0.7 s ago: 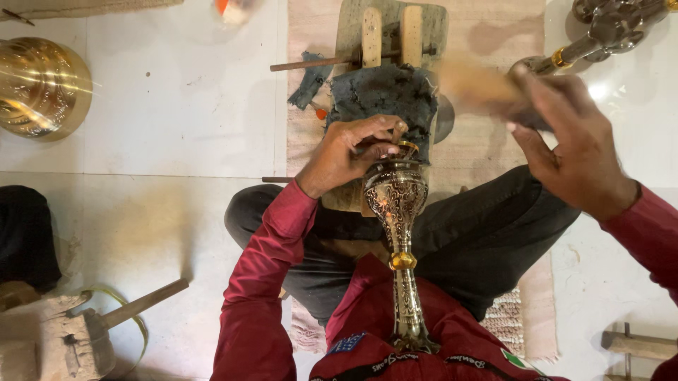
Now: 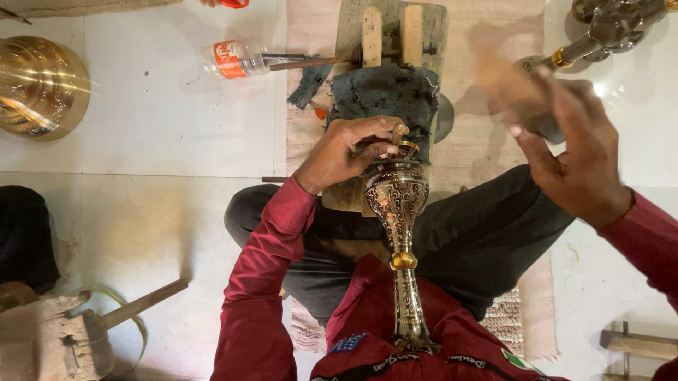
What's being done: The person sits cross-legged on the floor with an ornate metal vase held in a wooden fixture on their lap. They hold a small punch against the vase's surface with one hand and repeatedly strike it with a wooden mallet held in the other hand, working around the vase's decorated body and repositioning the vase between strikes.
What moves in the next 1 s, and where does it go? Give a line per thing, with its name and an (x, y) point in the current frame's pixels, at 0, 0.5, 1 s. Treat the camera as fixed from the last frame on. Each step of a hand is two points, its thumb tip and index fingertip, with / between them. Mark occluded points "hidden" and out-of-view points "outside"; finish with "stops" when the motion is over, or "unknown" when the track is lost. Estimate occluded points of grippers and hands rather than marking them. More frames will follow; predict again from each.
wooden mallet: (524, 95) (466, 105) (443, 93)
small metal punch: (399, 133) (384, 140) (381, 135)
left hand: (389, 149)/(397, 131) (386, 152)/(385, 135) (386, 149)/(383, 129)
right hand: (521, 127)/(529, 78) (512, 132)/(492, 95) (506, 118)/(469, 85)

